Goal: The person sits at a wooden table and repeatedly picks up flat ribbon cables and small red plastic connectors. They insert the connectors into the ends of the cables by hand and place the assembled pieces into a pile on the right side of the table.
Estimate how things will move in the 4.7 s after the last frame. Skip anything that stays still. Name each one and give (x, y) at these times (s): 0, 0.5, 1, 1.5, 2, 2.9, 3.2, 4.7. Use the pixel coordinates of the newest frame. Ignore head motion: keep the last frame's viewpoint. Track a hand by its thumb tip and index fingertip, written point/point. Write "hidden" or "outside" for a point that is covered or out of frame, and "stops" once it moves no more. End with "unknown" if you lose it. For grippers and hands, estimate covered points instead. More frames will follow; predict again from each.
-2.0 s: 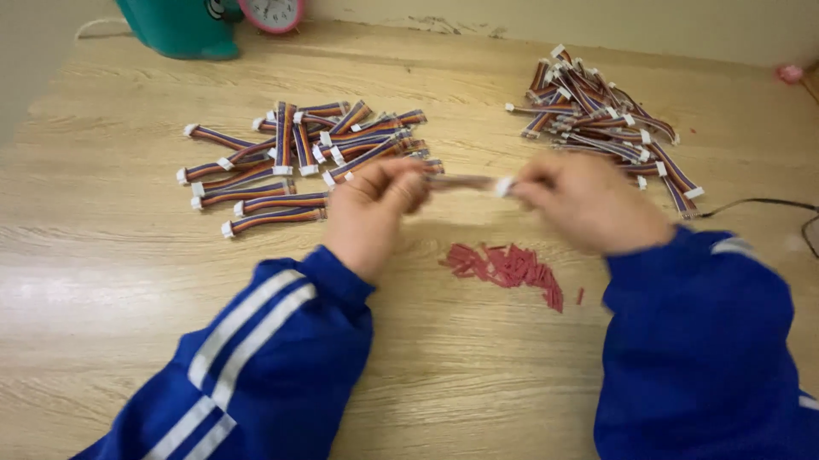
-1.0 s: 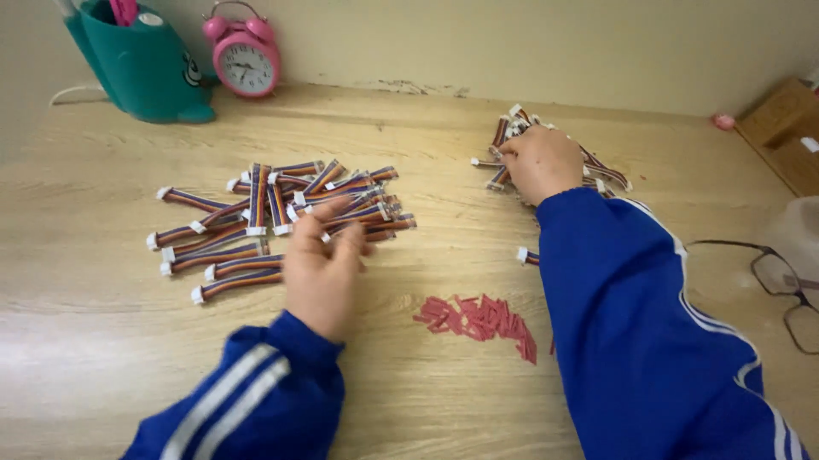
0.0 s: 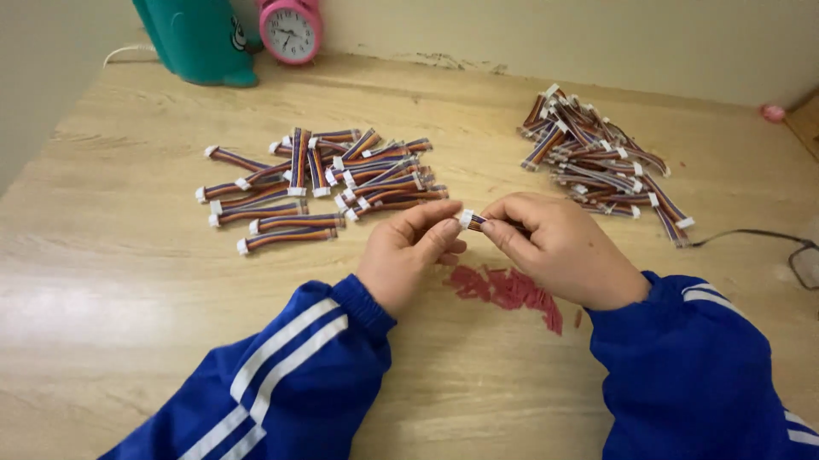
multicolored ribbon cable with white plug: (484, 224) (479, 248) (481, 247) (464, 200) (465, 207) (468, 208) (468, 211) (471, 228)
left hand: (456, 224)/(458, 205) (460, 237)/(464, 232) (463, 238)/(464, 236) (422, 203)/(421, 202) (430, 206)/(428, 203) (431, 210)/(431, 208) (433, 212)/(433, 210) (444, 219)/(441, 212)
right hand: (487, 224)/(480, 229) (481, 243)/(477, 253) (484, 241)/(487, 258) (480, 261)/(479, 260) (447, 286)/(453, 280) (470, 244)/(458, 230) (474, 237)/(464, 229) (470, 248)/(472, 215)

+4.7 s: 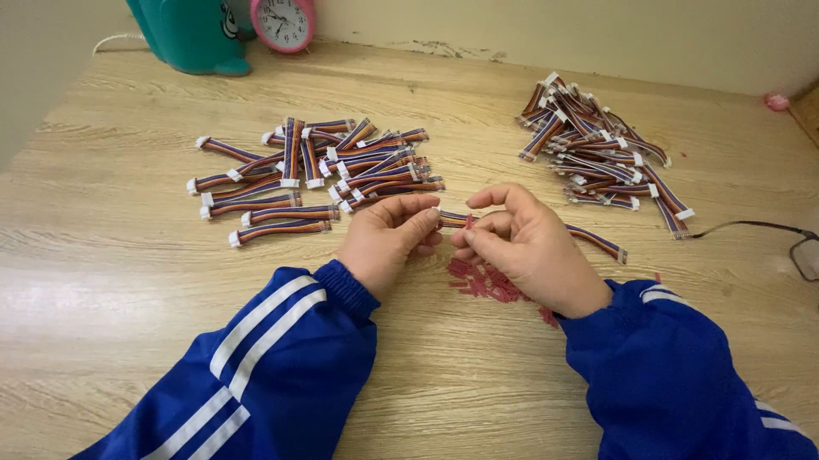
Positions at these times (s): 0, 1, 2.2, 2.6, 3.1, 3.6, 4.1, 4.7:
multicolored ribbon cable with white plug: (591, 238) (591, 238) (591, 238) (591, 238) (591, 238) (591, 238) (591, 238) (563, 225)
multicolored ribbon cable with white plug: (466, 220) (479, 228) (480, 231) (481, 233) (480, 231) (481, 232) (476, 220) (476, 197)
small red plastic connector: (470, 222) (464, 226) (460, 229) (460, 231) (458, 229) (459, 229) (456, 224) (435, 207)
left hand: (439, 210)/(437, 203) (451, 221)/(450, 211) (455, 226)/(454, 219) (458, 227)/(457, 221) (456, 225)/(455, 218) (454, 229)/(453, 219) (454, 220)/(454, 211) (427, 206)/(429, 195)
right hand: (466, 239)/(468, 206) (463, 236)/(468, 219) (463, 231)/(455, 216) (465, 237)/(455, 222) (460, 236)/(451, 220) (464, 237)/(454, 223) (470, 227)/(458, 200) (550, 225)/(561, 231)

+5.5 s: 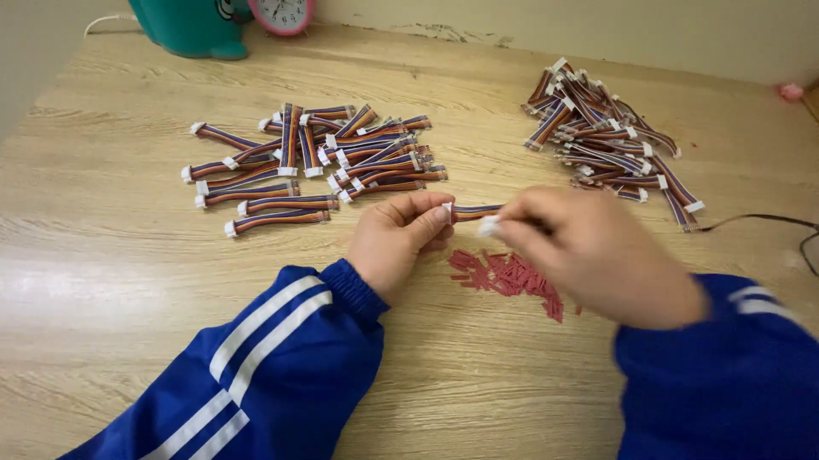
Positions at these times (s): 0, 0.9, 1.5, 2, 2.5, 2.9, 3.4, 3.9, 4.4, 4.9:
multicolored ribbon cable with white plug: (484, 211) (464, 223) (464, 226) (462, 226) (466, 222) (470, 233) (470, 222) (470, 227) (474, 213) (476, 220)
small red plastic connector: (453, 212) (461, 225) (463, 229) (461, 230) (466, 223) (471, 235) (466, 223) (466, 231) (462, 215) (465, 226)
left hand: (446, 211)/(451, 201) (456, 223)/(460, 215) (459, 227)/(465, 220) (460, 227)/(464, 220) (461, 224)/(468, 216) (468, 233)/(474, 226) (460, 221)/(466, 212) (462, 229)/(467, 220) (453, 216)/(460, 204) (459, 221)/(462, 212)
right hand: (497, 231)/(497, 239) (483, 227)/(493, 240) (485, 228)/(493, 246) (480, 231)/(488, 255) (489, 223)/(499, 242) (496, 232)/(500, 248) (492, 225)/(500, 242) (485, 231)/(495, 249) (493, 219)/(504, 237) (484, 228)/(495, 253)

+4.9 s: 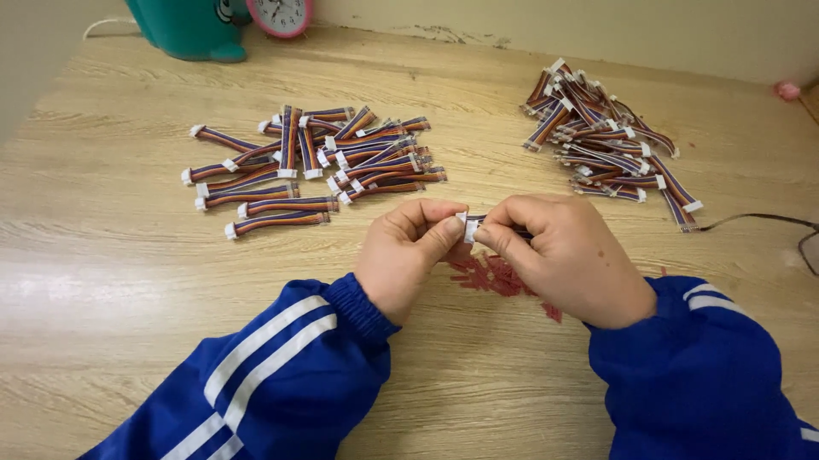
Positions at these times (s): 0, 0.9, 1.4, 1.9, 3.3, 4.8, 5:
multicolored ribbon cable with white plug: hidden (555, 233) (592, 213) (580, 233) stops
multicolored ribbon cable with white plug: (476, 221) (478, 232) (423, 175) (413, 171) (419, 187) stops
multicolored ribbon cable with white plug: (546, 125) (546, 125) (546, 125) (556, 114) (485, 239) (470, 173) (475, 178)
left hand: (460, 222)/(463, 213) (468, 235)/(473, 229) (406, 173)/(404, 159) (385, 167)/(378, 148) (463, 210)/(460, 191) (420, 187)/(418, 176) (426, 190)/(424, 179)
right hand: (484, 228)/(495, 253) (491, 231)/(496, 257) (556, 220)/(562, 222) (525, 139)/(554, 156) (496, 286)/(518, 292) (493, 252)/(491, 251) (487, 262)/(495, 258)

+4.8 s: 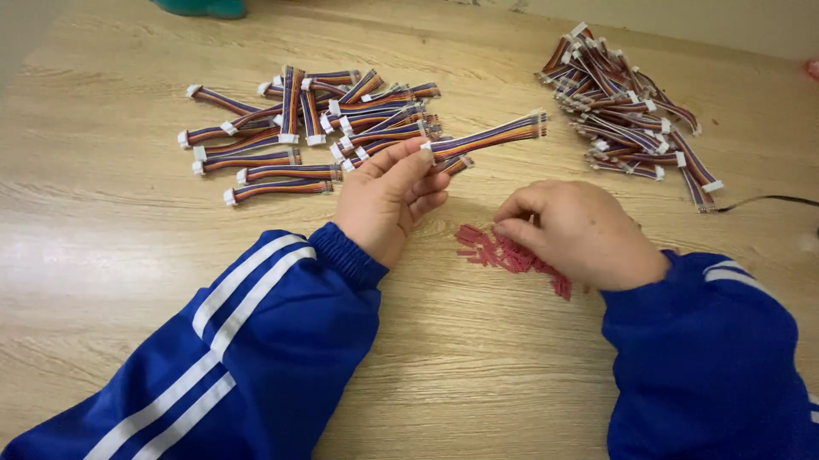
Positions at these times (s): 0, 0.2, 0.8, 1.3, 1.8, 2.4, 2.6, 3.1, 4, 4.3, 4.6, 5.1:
multicolored ribbon cable with white plug: (485, 138) (490, 143) (498, 154) (498, 156) (499, 159) (504, 164) (514, 167) (489, 132) (513, 188) (515, 205) (495, 212) (494, 218)
small red plastic connector: hidden hidden hidden hidden hidden hidden (493, 221) (505, 217) (502, 180) (493, 183) stops
left hand: (429, 155)/(427, 144) (435, 158)/(433, 147) (443, 165)/(441, 157) (444, 166)/(442, 157) (445, 166)/(443, 158) (452, 170)/(450, 160) (464, 171)/(464, 165) (438, 146)/(437, 136) (463, 177)/(462, 166) (471, 190)/(477, 178) (483, 189)/(486, 193) (482, 186)/(486, 197)
right hand: (503, 225)/(501, 225) (496, 236)/(505, 233) (497, 229)/(500, 225) (501, 226)/(504, 220) (497, 232)/(500, 230) (500, 223)/(501, 217) (498, 221)/(501, 217) (504, 204)/(511, 202) (506, 183)/(505, 181) (497, 185)/(496, 178) (494, 190)/(494, 184) (487, 202)/(496, 170)

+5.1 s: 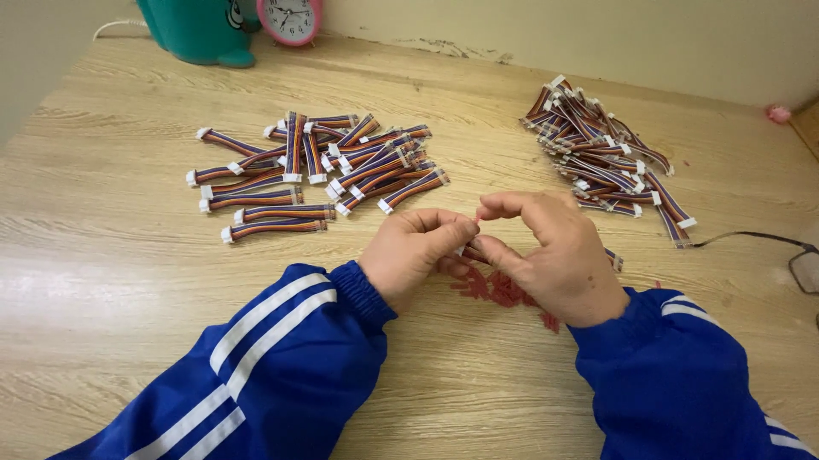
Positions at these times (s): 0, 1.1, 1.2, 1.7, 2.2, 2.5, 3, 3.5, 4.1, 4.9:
multicolored ribbon cable with white plug: (484, 257) (503, 265) (487, 253) (494, 255) (516, 244) (509, 237) (502, 240) (502, 244) (492, 241) (503, 212)
small red plastic connector: (477, 220) (488, 228) (477, 221) (480, 221) (484, 221) (485, 233) (482, 237) (482, 241) (477, 238) (455, 217)
left hand: (473, 224)/(477, 234) (485, 237)/(485, 239) (477, 224)/(476, 228) (478, 222)/(479, 227) (478, 230)/(483, 216) (462, 226)/(459, 202) (462, 231)/(454, 214) (465, 237)/(457, 218) (466, 237)/(454, 218) (445, 215)/(443, 199)
right hand: (478, 239)/(485, 210) (499, 218)/(487, 221) (487, 234)/(486, 212) (478, 235)/(479, 213) (483, 230)/(488, 208) (485, 235)/(492, 226) (486, 231)/(494, 234) (485, 233)/(487, 235) (475, 243)/(479, 233) (587, 234)/(595, 227)

